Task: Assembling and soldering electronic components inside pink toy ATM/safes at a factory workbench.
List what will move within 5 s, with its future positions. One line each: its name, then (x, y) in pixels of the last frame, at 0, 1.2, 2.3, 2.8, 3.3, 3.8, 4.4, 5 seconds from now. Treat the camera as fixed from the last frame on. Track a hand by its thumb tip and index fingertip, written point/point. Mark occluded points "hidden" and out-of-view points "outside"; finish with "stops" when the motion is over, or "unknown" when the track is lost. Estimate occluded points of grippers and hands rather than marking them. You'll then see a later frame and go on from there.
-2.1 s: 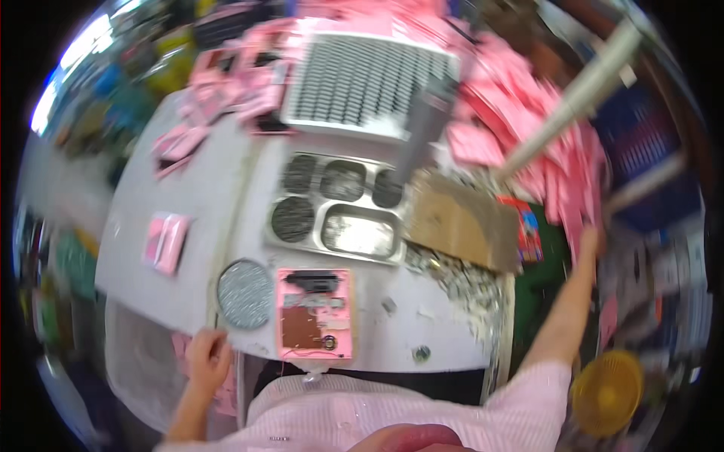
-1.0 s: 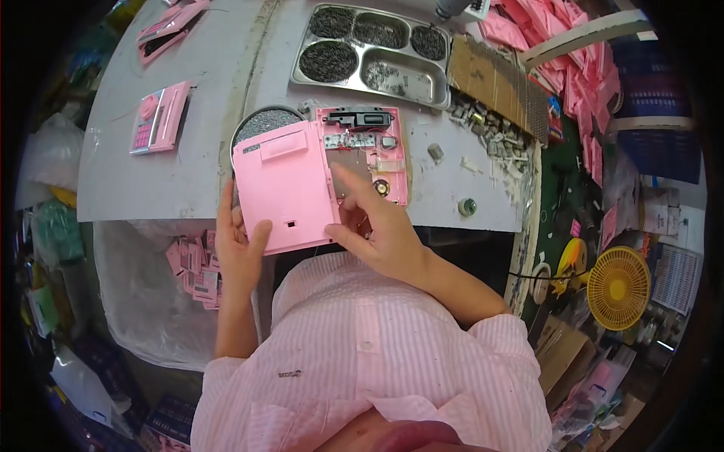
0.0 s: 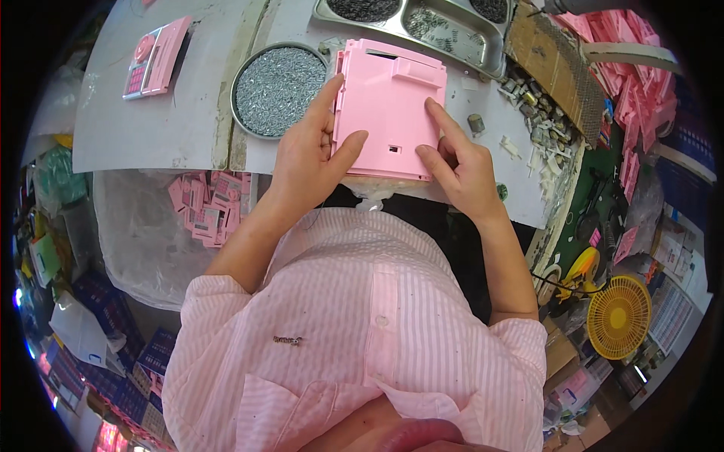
grey electric screwdriver: hidden outside (514, 129) (581, 134) (585, 207) (541, 212) (559, 222) (558, 138)
left hand: (363, 136)/(336, 81) (324, 76)/(311, 73) (372, 159)/(367, 148) (308, 85)/(308, 81) (274, 64)/(270, 68) (404, 166)/(389, 162) (416, 183)/(417, 176) (412, 153)/(394, 153)
right hand: (420, 151)/(431, 102) outside (429, 120)/(438, 71) (510, 112)/(518, 82) (523, 181)/(535, 146) (483, 189)/(497, 167) (532, 246)/(535, 185) (505, 113)/(516, 102)

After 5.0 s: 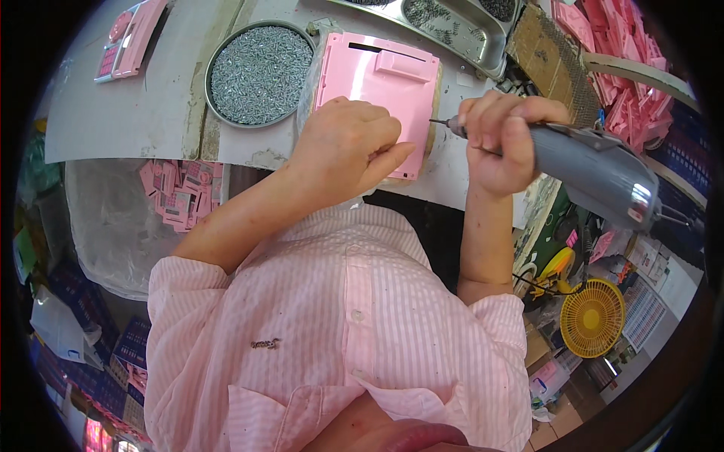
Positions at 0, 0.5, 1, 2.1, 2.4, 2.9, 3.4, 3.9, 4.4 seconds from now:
grey electric screwdriver: (571, 164) (599, 199) (589, 88) (537, 55) (506, 45) outside outside (500, 5) (442, 10)
left hand: (400, 149)/(381, 148) (403, 146)/(407, 138) (271, 83)/(265, 69) (328, 103)/(329, 93) (326, 102)/(322, 93) (281, 69)/(263, 81) (322, 68)/(318, 58) (326, 80)/(317, 71) (274, 73)/(273, 67)
right hand: (512, 122)/(524, 111) (573, 212)/(571, 140) (538, 49)/(545, 37) (500, 42)/outside (445, 32)/outside outside outside outside (314, 23)/(334, 16)

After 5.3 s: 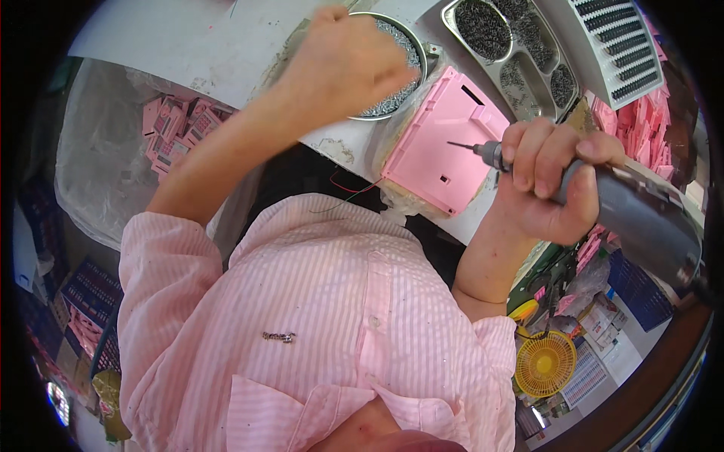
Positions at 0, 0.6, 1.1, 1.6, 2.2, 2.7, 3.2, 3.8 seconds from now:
pink plastic back cover: (443, 142) (443, 142) (443, 142) (453, 160) hidden hidden hidden hidden
grey electric screwdriver: (617, 209) (569, 242) (528, 247) (591, 269) (621, 294) (665, 206) stops
pink toy safe panel with circuit board: outside outside outside outside outside hidden (446, 171) (440, 140)
left hand: (393, 79)/(387, 70) (394, 164)/(406, 155) (369, 150)/(411, 147) (504, 132)/(509, 128) (159, 154)/(118, 148) unknown
right hand: (586, 180)/(588, 143) (537, 228)/(541, 181) (440, 214)/(465, 194) (617, 316)/(628, 288) (611, 307)/(624, 263) (569, 244)/(578, 223) (504, 178)/(497, 151) (446, 213)/(491, 172)

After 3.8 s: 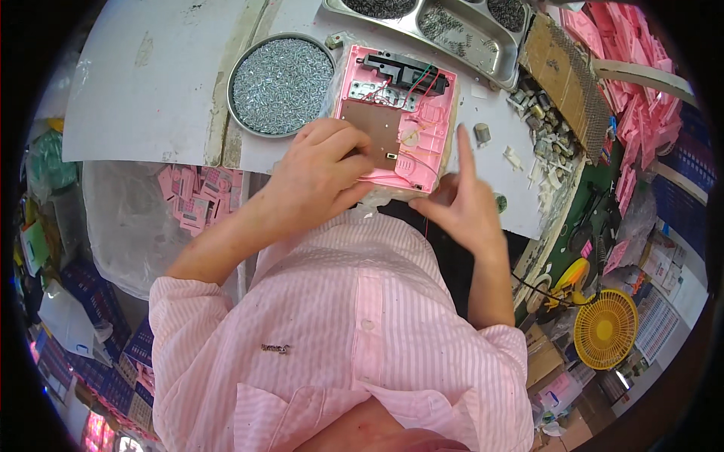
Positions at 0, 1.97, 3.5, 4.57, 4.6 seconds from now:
right hand: (427, 191)/(461, 130) outside (436, 182)/(445, 175) (459, 204)/(478, 184) (452, 205)/(471, 183)

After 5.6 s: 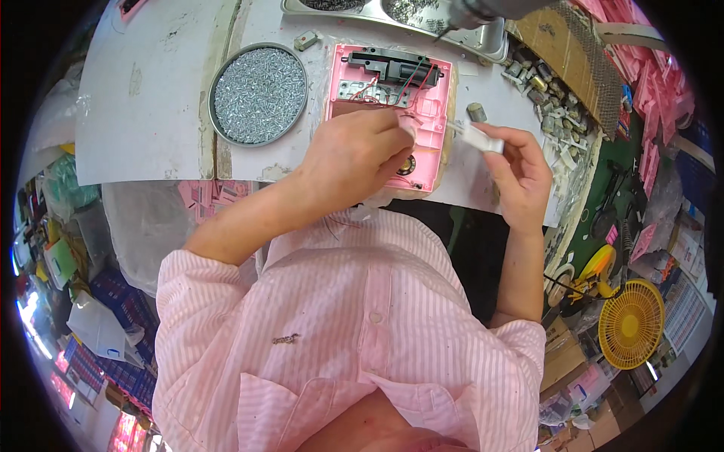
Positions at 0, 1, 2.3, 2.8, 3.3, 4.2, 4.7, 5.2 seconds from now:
white plastic latch: (481, 139) (419, 136) stops
small silver motor: hidden hidden (540, 185) (567, 209) (513, 194) (450, 189) (447, 200) (430, 210)
left hand: (402, 154)/(407, 145) (403, 218)/(397, 137) (535, 190)/(548, 172) (584, 59)/(578, 52) (597, 133)/(596, 121) (424, 203)/(430, 170) (416, 200)/(427, 187) (404, 204)/(405, 193)
right hand: (483, 157)/(487, 132) (433, 150)/(432, 130) (546, 205)/(546, 189) (569, 228)/(567, 186) (507, 207)/(516, 182) (455, 208)/(447, 160) (433, 210)/(456, 165) (412, 219)/(426, 198)

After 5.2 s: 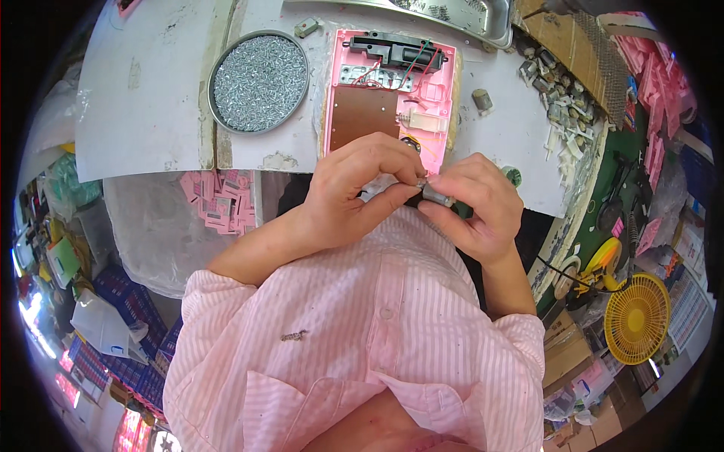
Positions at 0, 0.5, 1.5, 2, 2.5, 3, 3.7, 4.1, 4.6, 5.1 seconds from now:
small silver motor: (437, 195) (490, 157) (512, 127) (436, 98) (436, 90) hidden hidden (435, 90) stops
left hand: (409, 190)/(411, 178) (397, 96)/(396, 71) (414, 97)/(413, 86) (372, 92)/(368, 80) (385, 68)/(379, 57) (380, 93)/(382, 65) (333, 80)/(329, 62) (405, 105)/(417, 102) (405, 99)/(408, 98) (428, 102)/(429, 95)
right hand: (418, 206)/(432, 182) (483, 169)/(495, 149) (506, 138)/(520, 116) (439, 112)/(443, 86) (439, 102)/(448, 81) (407, 91)/(411, 82) (403, 87)/(409, 79) (424, 127)/(443, 115) (476, 158)/(486, 141) (631, 273)/(625, 272)

